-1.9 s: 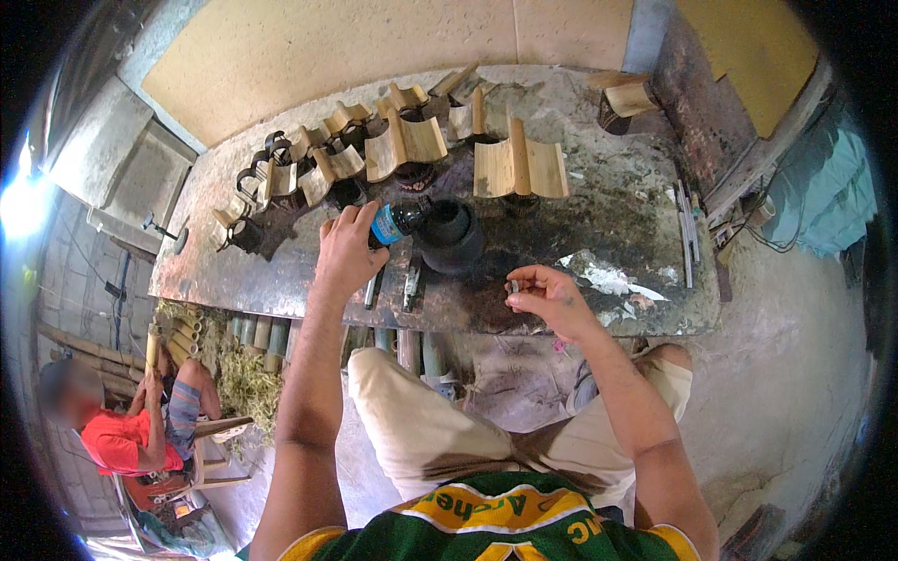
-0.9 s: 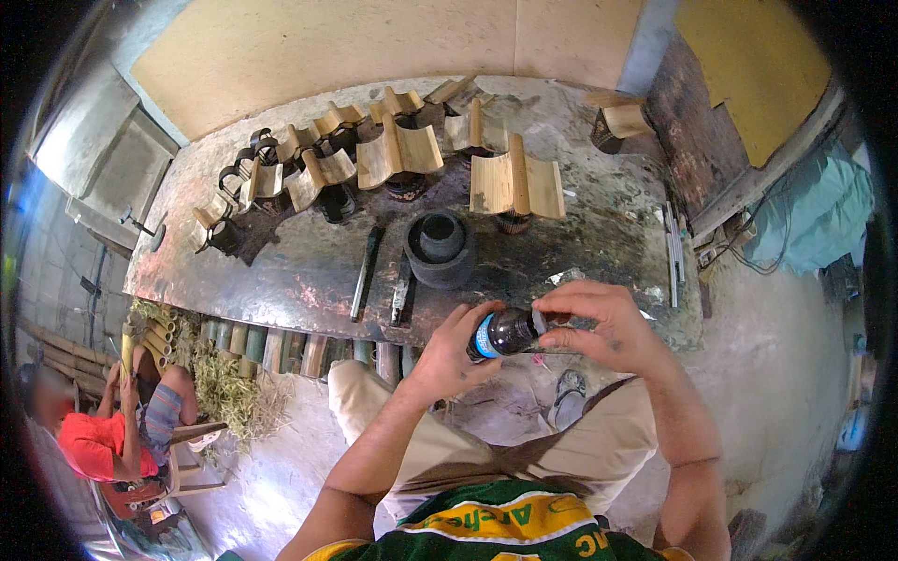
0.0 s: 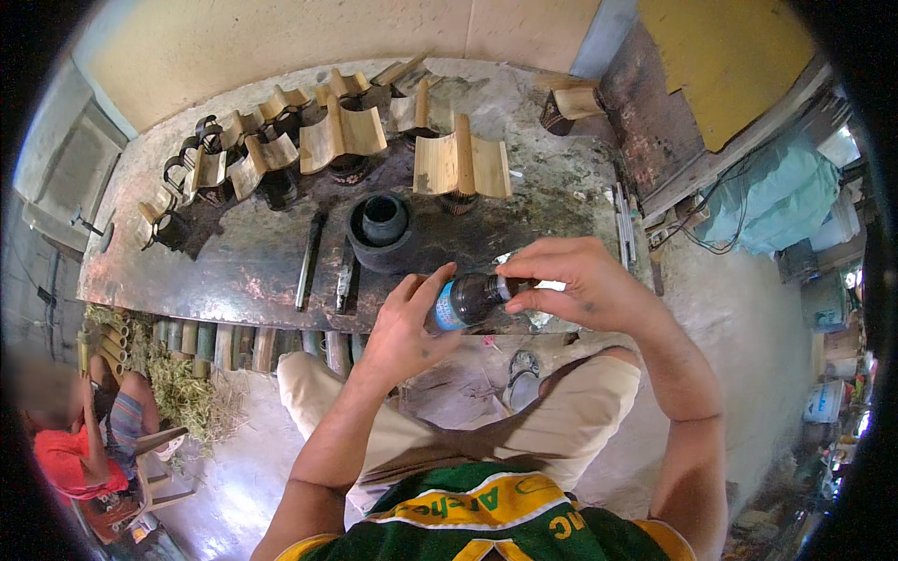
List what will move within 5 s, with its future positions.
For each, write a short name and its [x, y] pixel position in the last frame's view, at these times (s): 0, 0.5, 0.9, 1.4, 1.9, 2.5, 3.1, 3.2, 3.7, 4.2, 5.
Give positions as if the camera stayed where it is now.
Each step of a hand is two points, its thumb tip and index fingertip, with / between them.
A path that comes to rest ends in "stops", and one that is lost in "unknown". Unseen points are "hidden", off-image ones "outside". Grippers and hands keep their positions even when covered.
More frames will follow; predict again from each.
dark plastic bottle with blue label: [464, 300] [464, 303] [464, 308] [447, 306] [447, 292] [433, 287] [223, 232] stops
small gray bottle cap: [504, 288] [506, 283] [500, 293] [481, 291] [476, 263] [448, 266] [203, 215] stops
round black paint pot: [382, 231] [382, 231] [382, 231] [382, 231] [382, 231] [382, 231] [382, 231] [382, 231] [374, 233] [363, 233] [355, 235]
silver-handled paintbrush: [309, 261] [309, 261] [309, 261] [309, 261] [309, 261] [309, 261] [309, 261] [309, 261] [297, 255] [306, 249] [288, 247]
left hand: [454, 332]/[450, 264] [455, 334]/[451, 264] [456, 336]/[452, 262] [448, 331]/[441, 257] [443, 317]/[432, 247] [439, 317]/[418, 246] [255, 232]/[234, 228] [256, 230]/[234, 225] [310, 273]/[297, 267] [346, 295]/[324, 273] [292, 280]/[299, 265]
right hand: [519, 310]/[506, 272] [509, 301]/[517, 276] [506, 309]/[512, 280] [510, 301]/[486, 262] [489, 276]/[491, 248] [478, 279]/[470, 239] [439, 273]/[453, 222] [418, 269]/[431, 212] [383, 272]/[414, 207] [371, 274]/[397, 202] [452, 211]/[470, 180]

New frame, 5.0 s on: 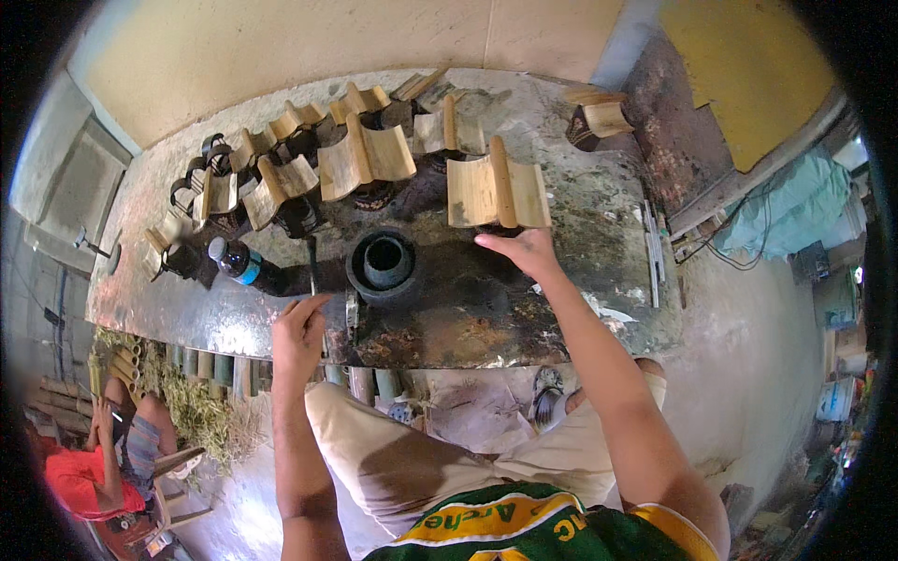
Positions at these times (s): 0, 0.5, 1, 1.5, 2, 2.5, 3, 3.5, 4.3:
silver-handled paintbrush: [314, 285] [270, 326] [306, 297] [353, 252] [376, 307] [338, 286] [372, 312] [380, 315] [345, 325]
striped bamboo house with curved roof: [498, 201] [540, 247] [579, 272] [584, 270] [581, 269] [575, 266] stops
left hand: [317, 314]/[324, 297] [294, 316]/[283, 292] [300, 281]/[295, 275] [364, 247]/[353, 250] [380, 302]/[376, 281] [336, 273]/[341, 272] [373, 304]/[367, 285] [373, 310]/[373, 292] [351, 308]/[339, 292]
right hand: [484, 237]/[500, 202] [515, 239]/[521, 222] [572, 258]/[561, 250] [588, 259]/[572, 252] [586, 256]/[570, 249] [579, 254]/[562, 247] [565, 256]/[559, 244] stops

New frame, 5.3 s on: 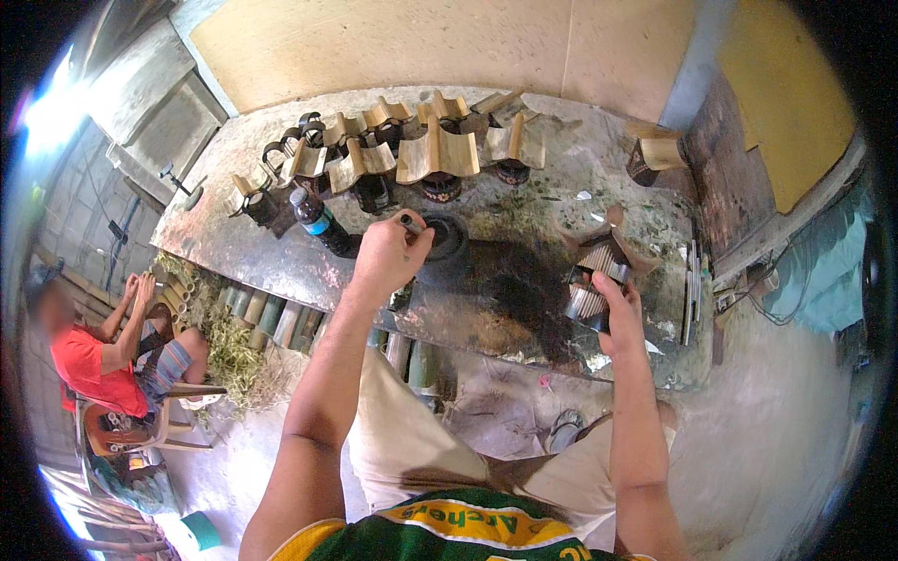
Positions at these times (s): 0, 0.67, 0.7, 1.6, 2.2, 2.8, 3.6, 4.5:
silver-handled paintbrush: [415, 229] [422, 273] [422, 273] [373, 254] [415, 283] [366, 268] [571, 275] [505, 254]
striped bamboo house with curved roof: [600, 272] [593, 273] [593, 273] [590, 273] [589, 274] [584, 273] [588, 287] [591, 286]
left hand: [432, 231]/[417, 232] [426, 274]/[427, 258] [425, 274]/[426, 258] [361, 247]/[366, 251] [420, 288]/[418, 270] [368, 265]/[367, 260] [551, 268]/[554, 268] [487, 248]/[487, 250]
right hand: [597, 275]/[598, 265] [588, 278]/[594, 267] [588, 279]/[593, 267] [586, 278]/[588, 266] [583, 278]/[587, 269] [575, 281]/[580, 269] [577, 292]/[581, 278] [586, 291]/[590, 277]

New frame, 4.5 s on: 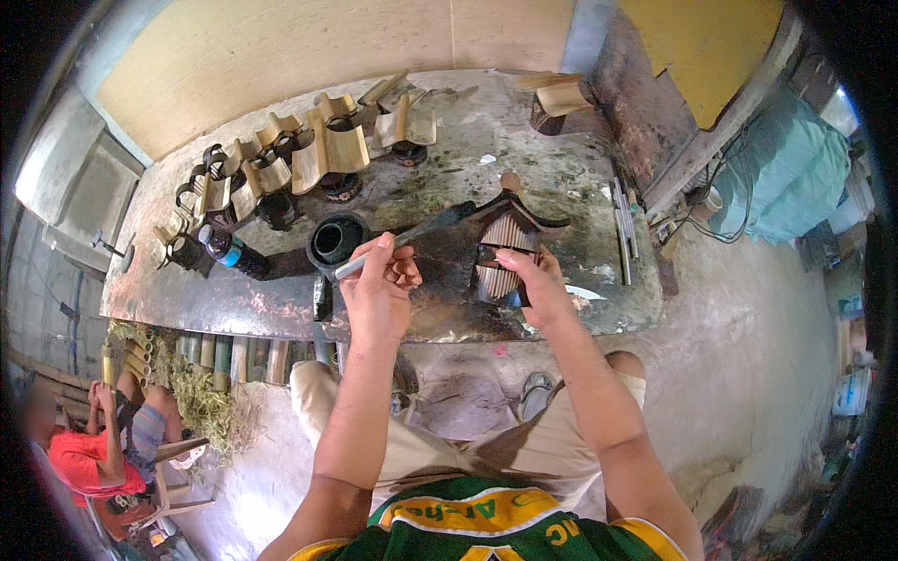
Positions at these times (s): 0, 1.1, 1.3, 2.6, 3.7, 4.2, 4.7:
silver-handled paintbrush: [404, 238] [410, 194] [417, 194] [484, 201] [416, 205] [512, 201] [490, 207]
striped bamboo house with curved roof: [507, 248] [505, 258] [505, 258] [542, 250] [560, 242] [566, 247] [573, 248]
left hand: [383, 238]/[386, 239] [397, 190]/[401, 180] [397, 186]/[403, 178] [449, 188]/[462, 195] [381, 201]/[392, 202] [479, 189]/[487, 193] [469, 196]/[471, 201]
right hand: [500, 255]/[505, 240] [509, 257]/[498, 260] [508, 258]/[497, 260] [573, 242]/[523, 231] [592, 239]/[542, 225] [607, 237]/[543, 221] [612, 239]/[549, 218]

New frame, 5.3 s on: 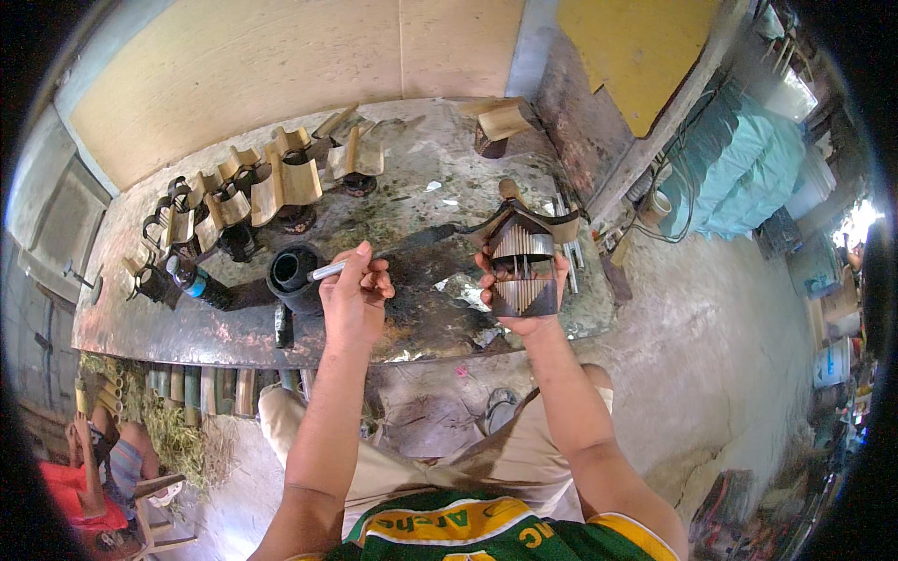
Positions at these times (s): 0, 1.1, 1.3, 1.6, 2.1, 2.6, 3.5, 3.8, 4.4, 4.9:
silver-handled paintbrush: [384, 251] [396, 196] [400, 190] [399, 186] [333, 207] [376, 235] [397, 247] [378, 280] [349, 354] [360, 358]
striped bamboo house with curved roof: [521, 258] [508, 258] [507, 259] [508, 258] [509, 261] [510, 258] [552, 262] [550, 254] [449, 154] [430, 136]
left hand: [359, 246]/[363, 251] [385, 195]/[385, 187] [387, 187]/[389, 181] [385, 184]/[385, 179] [305, 207]/[310, 203] [342, 232]/[354, 232] [375, 245]/[378, 247] [368, 277]/[368, 277] [346, 358]/[337, 354] [355, 365]/[345, 358]
right hand: [562, 249]/[496, 234] [542, 244]/[471, 246] [539, 246]/[471, 245] [536, 246]/[475, 243] [531, 260]/[493, 251] [547, 256]/[477, 245] [592, 262]/[518, 243] [582, 265]/[528, 233] [436, 180]/[455, 155] [438, 175]/[447, 157]

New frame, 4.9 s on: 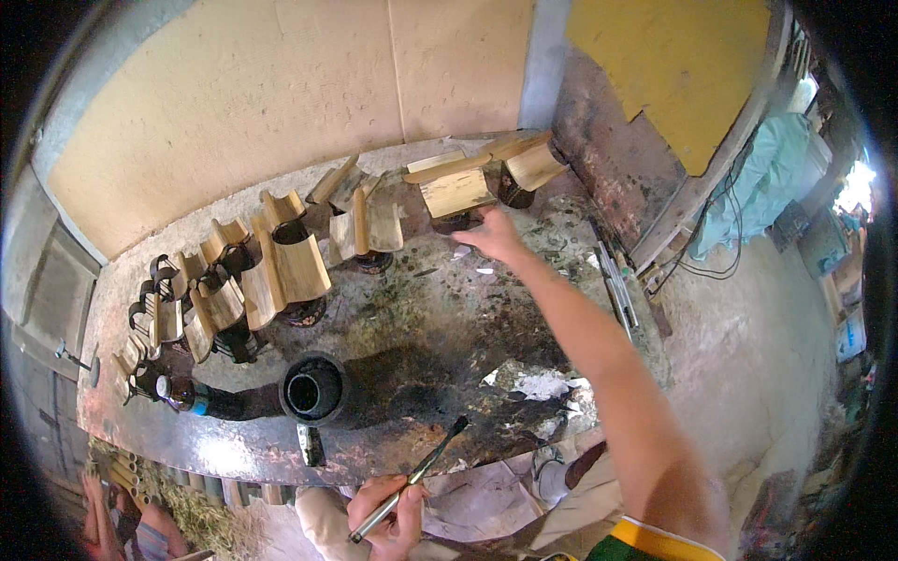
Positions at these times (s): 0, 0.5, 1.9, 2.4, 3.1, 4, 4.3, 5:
silver-handled paintbrush: [411, 480] [403, 483] [504, 399] [430, 391] [437, 372] [440, 358] [444, 359] [463, 366]
flower-carved bamboo house with curved roof: [528, 170] [525, 169] [561, 424] [554, 414] [552, 435] [569, 436] [571, 425] [587, 407]
left hand: [407, 488]/[393, 482] [398, 496]/[382, 489] [488, 402]/[486, 390] [408, 390]/[410, 386] [446, 375]/[436, 354] [448, 357]/[438, 340] [451, 362]/[441, 344] [427, 360]/[434, 352]
right hand: [460, 232]/[467, 209] [504, 182]/[528, 163] [519, 412]/[522, 363] [523, 402]/[524, 362] [536, 398]/[521, 389] [536, 400]/[517, 398] [537, 393]/[521, 394] [568, 375]/[541, 363]

